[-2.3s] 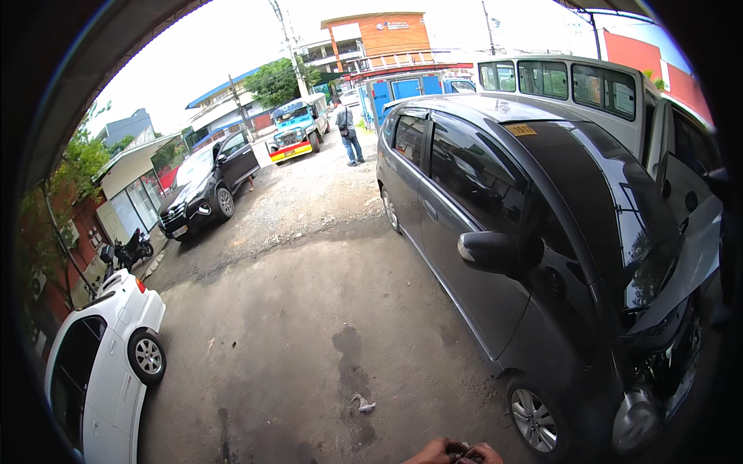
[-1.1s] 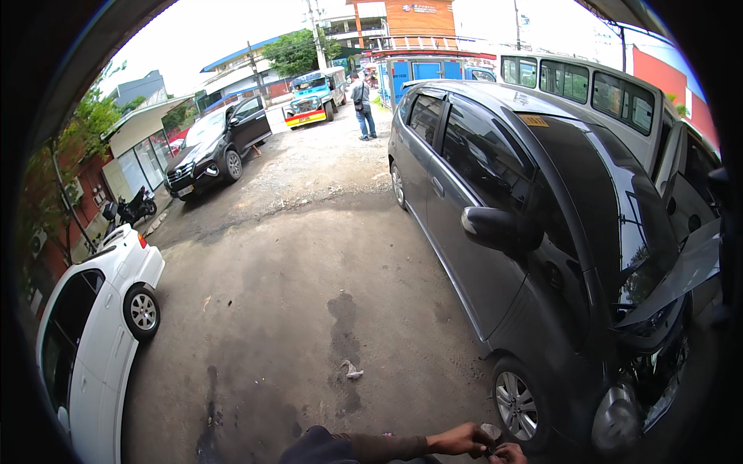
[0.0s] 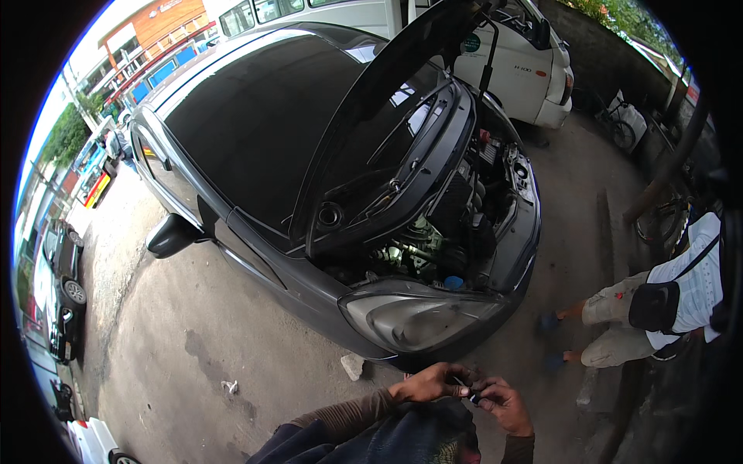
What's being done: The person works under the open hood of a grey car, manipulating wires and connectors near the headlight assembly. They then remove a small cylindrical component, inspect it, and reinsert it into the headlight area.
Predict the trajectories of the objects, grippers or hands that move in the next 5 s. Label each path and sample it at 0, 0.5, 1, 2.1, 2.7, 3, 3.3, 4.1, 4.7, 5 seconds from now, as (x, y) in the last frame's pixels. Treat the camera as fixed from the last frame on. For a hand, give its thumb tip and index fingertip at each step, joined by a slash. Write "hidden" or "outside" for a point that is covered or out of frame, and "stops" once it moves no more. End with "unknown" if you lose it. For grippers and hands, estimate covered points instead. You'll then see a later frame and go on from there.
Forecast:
small black cylindrical component: (471, 393) (459, 329) (501, 285) (481, 277) (466, 277) (482, 286) (474, 284) (485, 295) (469, 286) (473, 284)
left hand: (469, 392)/(473, 385) (453, 331)/(456, 321) (503, 292)/(493, 290) (485, 281)/(476, 279) (455, 286)/(452, 277) (483, 295)/(472, 298) (473, 289)/(467, 283) (483, 300)/(476, 305) (463, 294)/(461, 281) (467, 292)/(462, 287)
right hand: (478, 403)/(478, 399) (467, 336)/(471, 332) (515, 283)/(513, 281) (495, 281)/(489, 279) (481, 277)/(480, 274) (495, 287)/(491, 284) (485, 287)/(482, 283) (495, 290)/(492, 287) (473, 294)/(474, 285) (486, 286)/(483, 282)

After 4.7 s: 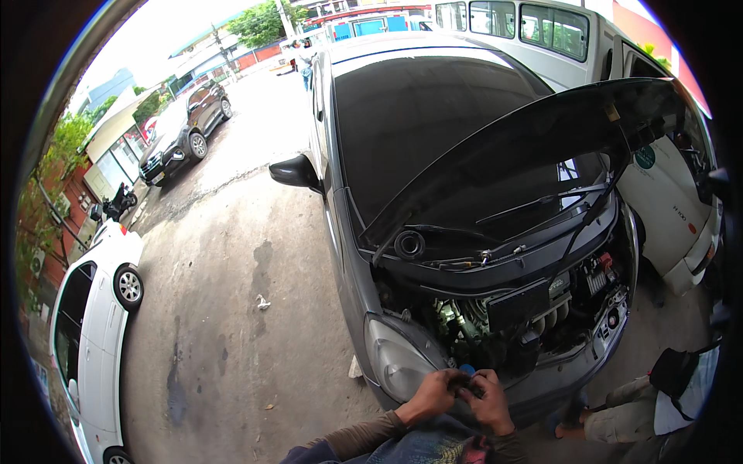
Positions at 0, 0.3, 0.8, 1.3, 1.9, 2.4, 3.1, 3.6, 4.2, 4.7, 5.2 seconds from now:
small black cylindrical component: (467, 385) (471, 386) (469, 388) (465, 388) (469, 391) (463, 388) (450, 389) (455, 389) (459, 388) (458, 383) (465, 392)
left hand: (457, 387)/(466, 376) (461, 388)/(463, 381) (466, 393)/(469, 385) (456, 385)/(460, 374) (465, 396)/(472, 387) (453, 389)/(458, 384) (446, 391)/(453, 384) (446, 390)/(448, 389) (452, 386)/(458, 385) (454, 379)/(456, 384) (465, 392)/(465, 390)
right hand: (462, 393)/(471, 388) (478, 397)/(479, 392) (476, 400)/(474, 394) (471, 398)/(472, 393) (476, 403)/(475, 393) (469, 397)/(471, 392) (457, 395)/(460, 390) (464, 395)/(463, 391) (462, 394)/(462, 389) (463, 394)/(465, 393) (471, 397)/(468, 394)

